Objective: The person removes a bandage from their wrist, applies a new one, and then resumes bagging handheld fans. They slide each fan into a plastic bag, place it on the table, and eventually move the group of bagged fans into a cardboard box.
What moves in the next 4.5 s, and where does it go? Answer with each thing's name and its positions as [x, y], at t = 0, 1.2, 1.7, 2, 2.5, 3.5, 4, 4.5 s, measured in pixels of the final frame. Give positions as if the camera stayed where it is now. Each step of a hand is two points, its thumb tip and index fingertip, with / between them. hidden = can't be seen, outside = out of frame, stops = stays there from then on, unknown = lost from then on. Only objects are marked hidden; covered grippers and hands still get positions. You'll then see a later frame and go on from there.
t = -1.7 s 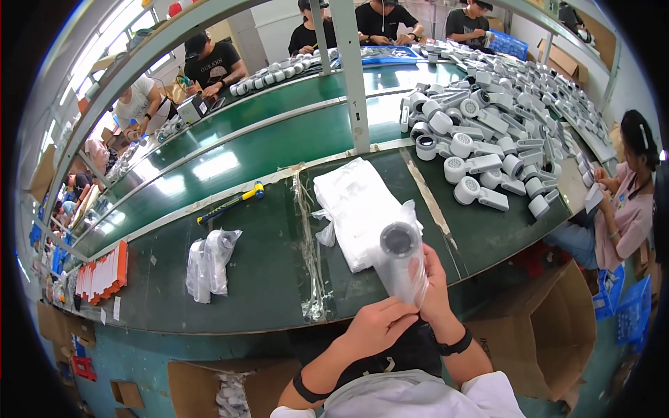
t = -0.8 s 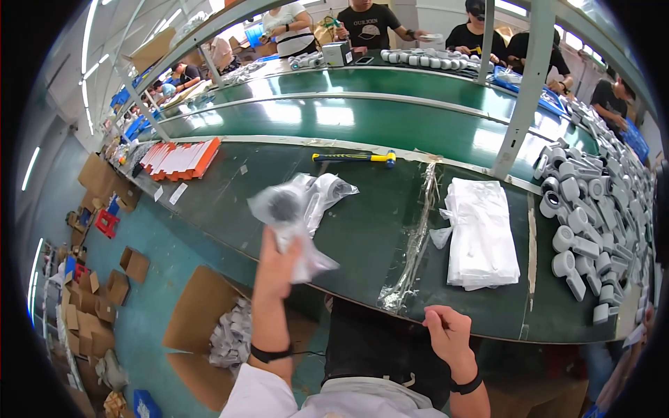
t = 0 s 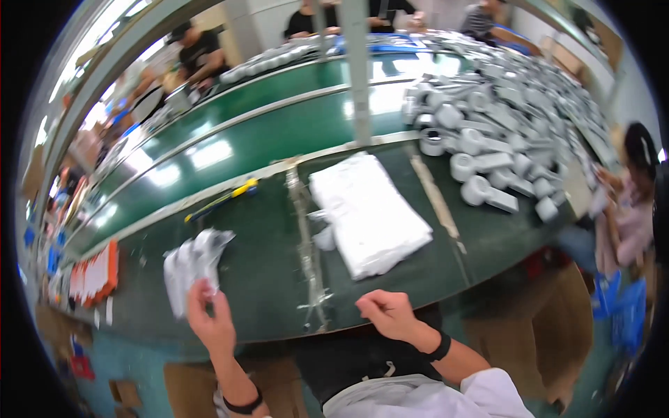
white handheld fan: [486, 194] [477, 244] [441, 259] [434, 252] [440, 253] [418, 320] [435, 324] [468, 343]
clear plastic bag: hidden hidden hidden hidden [398, 275] [429, 270] [406, 288] [335, 252]
left hand: [220, 295]/[207, 279] [380, 250]/[378, 246] [372, 239]/[374, 232] [386, 247]/[386, 241] [386, 267]/[390, 254] [410, 262]/[413, 264] [399, 258]/[405, 259] [288, 222]/[294, 222]
right hand: [364, 302]/[361, 304] [469, 262]/[469, 253] [425, 280]/[426, 265] [408, 274]/[416, 262] [409, 273]/[420, 257] [428, 338]/[427, 289] [441, 343]/[434, 294] [463, 361]/[472, 299]

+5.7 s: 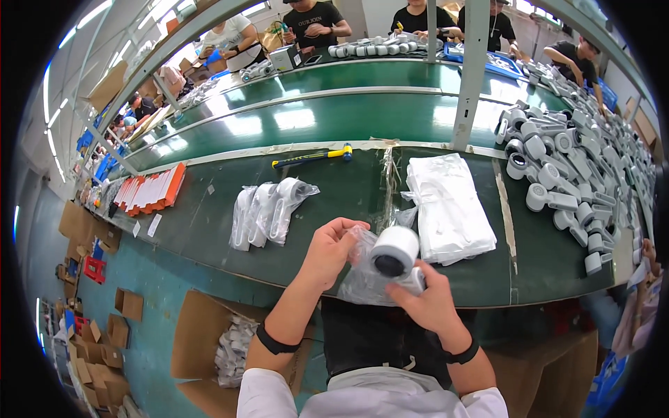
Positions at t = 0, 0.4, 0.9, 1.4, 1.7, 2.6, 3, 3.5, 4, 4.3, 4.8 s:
white handheld fan: [399, 261] [398, 221] [371, 157] [377, 268] [378, 227] [407, 280] [385, 288] [395, 299] [373, 292] [373, 278] [381, 257]
clear plastic bag: [364, 274] [376, 286] [332, 180] [312, 219] [326, 230] [360, 264] [355, 284] [356, 284] [327, 245] [337, 240] [354, 232]
left hand: [359, 229]/[363, 230] [375, 248]/[378, 237] [314, 182]/[312, 178] [324, 235]/[325, 234] [347, 244]/[356, 242] [364, 254]/[365, 244] [357, 253]/[362, 247] [345, 245]/[351, 242] [364, 264]/[372, 258] [355, 263]/[362, 257] [364, 260]/[365, 255]
right hand: [390, 288]/[400, 264] [390, 257]/[402, 229] [362, 194]/[379, 168] [374, 295]/[379, 272] [362, 257]/[375, 239] [414, 298]/[413, 264] [398, 306]/[398, 260] [410, 317]/[399, 273] [391, 305]/[383, 269] [385, 293]/[388, 263] [380, 271]/[389, 252]

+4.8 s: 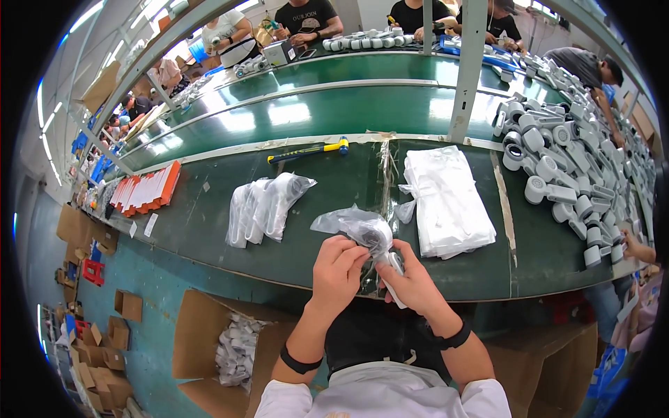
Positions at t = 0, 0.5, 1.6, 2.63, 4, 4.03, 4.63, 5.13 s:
white handheld fan: [380, 251] [378, 256] [415, 253] [388, 245] [382, 239] [376, 242] [299, 227] [219, 211]
clear plastic bag: [353, 226] [381, 209] [394, 218] [357, 230] [382, 239] [376, 242] [301, 227] [220, 208]
left hand: [363, 254]/[364, 249] [356, 235]/[339, 204] [386, 234]/[392, 231] [384, 252]/[385, 246] [366, 261]/[365, 246] [365, 254]/[366, 239] [320, 248]/[312, 235] [221, 231]/[211, 226]
right hand: [380, 266]/[388, 245] [375, 268]/[379, 251] [412, 266]/[415, 250] [394, 266]/[410, 237] [395, 243]/[392, 226] [392, 246]/[389, 228] [399, 273]/[396, 265] [394, 283]/[395, 278]

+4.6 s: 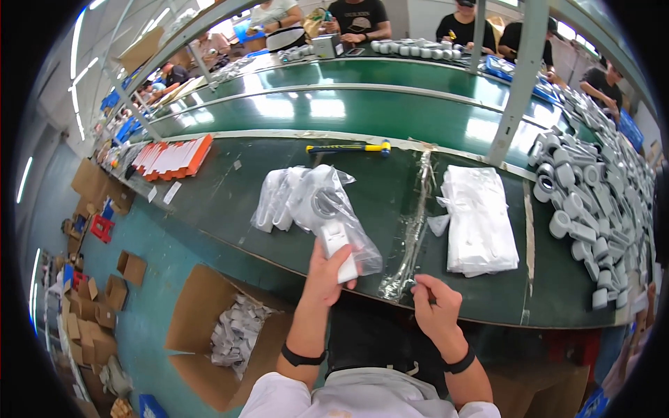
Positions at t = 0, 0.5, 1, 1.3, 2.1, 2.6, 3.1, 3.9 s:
white handheld fan: [330, 222] [245, 191] hidden hidden hidden hidden hidden hidden
clear plastic bag: [332, 222] [246, 189] hidden hidden hidden hidden hidden hidden
left hand: [349, 246]/[341, 231] [244, 212]/[234, 205] [315, 214]/[289, 187] [300, 212]/[283, 195] [303, 214]/[289, 189] [304, 214]/[299, 190] [274, 200]/[257, 180] [305, 216]/[286, 190]
right hand: [422, 283]/[419, 275] [414, 292]/[415, 287] [415, 290]/[417, 285] [423, 289]/[424, 285] [417, 290]/[419, 286] stops

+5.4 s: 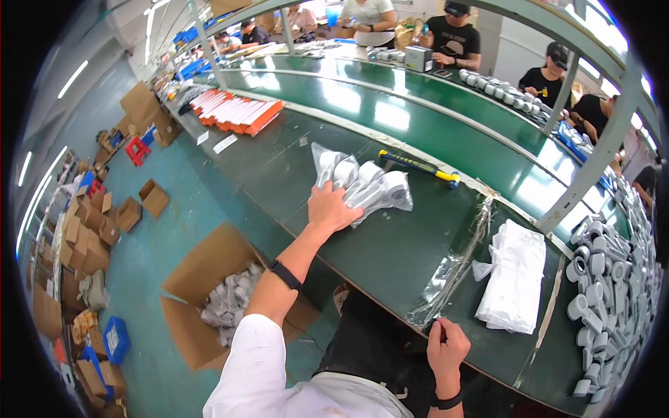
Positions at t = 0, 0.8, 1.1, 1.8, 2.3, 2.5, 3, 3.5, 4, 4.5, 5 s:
bunch of bagged white fans: [358, 184] [211, 277] [239, 288] [245, 295] hidden hidden hidden hidden hidden hidden hidden
left hand: [359, 211]/[341, 196] [223, 290]/[206, 296] [253, 300]/[239, 300] [260, 314]/[254, 310] [336, 345]/[337, 341] [324, 354]/[327, 350] [322, 375]/[321, 370] [342, 362]/[336, 355] [341, 366]/[331, 360] [344, 370]/[334, 368] [348, 373]/[342, 371]
right hand: [438, 323]/[440, 321] [445, 325]/[447, 323] [446, 317]/[452, 320] [446, 325]/[447, 325] [427, 325]/[431, 326] [425, 325]/[428, 326] [422, 325]/[426, 326] [426, 323]/[429, 325] [426, 323]/[428, 325] [429, 324]/[431, 324] [431, 322]/[433, 323]

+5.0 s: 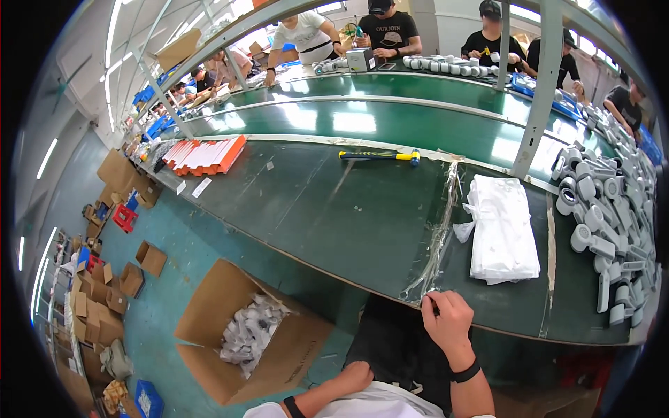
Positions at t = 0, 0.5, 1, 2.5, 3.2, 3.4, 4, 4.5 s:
small orange packet: hidden hidden hidden [366, 333] [376, 319] [377, 325] [374, 331] [378, 341]
left hand: [371, 374]/[365, 374] [368, 371]/[363, 373] [366, 371]/[362, 373] [358, 331]/[362, 327] [372, 330]/[368, 323] [358, 315]/[346, 300] [377, 335]/[377, 327] [378, 338]/[383, 332]
right hand: [429, 298]/[431, 297] [429, 298]/[431, 298] [429, 298]/[431, 298] [385, 335]/[385, 321] [392, 326]/[392, 320] [395, 325]/[394, 321] [400, 322]/[397, 327] [392, 333]/[388, 330]

